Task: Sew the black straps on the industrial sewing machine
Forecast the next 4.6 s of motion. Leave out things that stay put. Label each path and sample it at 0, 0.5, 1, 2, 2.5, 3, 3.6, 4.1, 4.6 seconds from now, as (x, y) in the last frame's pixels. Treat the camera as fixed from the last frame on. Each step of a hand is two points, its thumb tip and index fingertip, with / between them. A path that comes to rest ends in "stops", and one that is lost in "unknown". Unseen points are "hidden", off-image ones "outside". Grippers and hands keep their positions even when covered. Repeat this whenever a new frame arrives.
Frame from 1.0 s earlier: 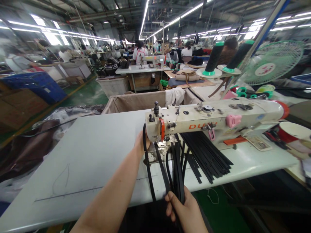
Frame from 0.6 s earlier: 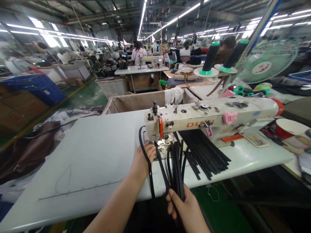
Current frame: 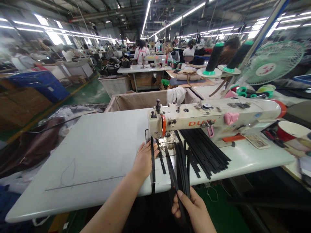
bundle of black straps: (183, 180) (182, 179) (180, 175) (176, 171) (176, 170) (177, 171) (178, 173) (180, 177) (183, 176)
black strap: (171, 168) (168, 169) (167, 168) (163, 165) (163, 163) (163, 164) (162, 163) (160, 152) hidden
right hand: (177, 187)/(176, 192) (174, 188)/(175, 188) (172, 187)/(174, 188) (168, 180)/(170, 179) (167, 178)/(170, 178) (167, 178)/(170, 178) (175, 180)/(171, 184) (177, 183)/(174, 187) (176, 187)/(177, 193)

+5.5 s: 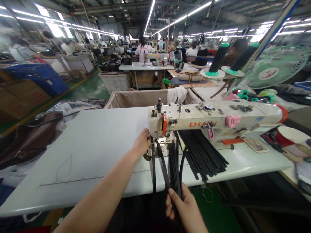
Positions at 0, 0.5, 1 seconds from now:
bundle of black straps: (175, 176) (173, 173) (182, 174)
right hand: (170, 186)/(170, 183) (167, 183)/(168, 186) (175, 191)/(173, 189)

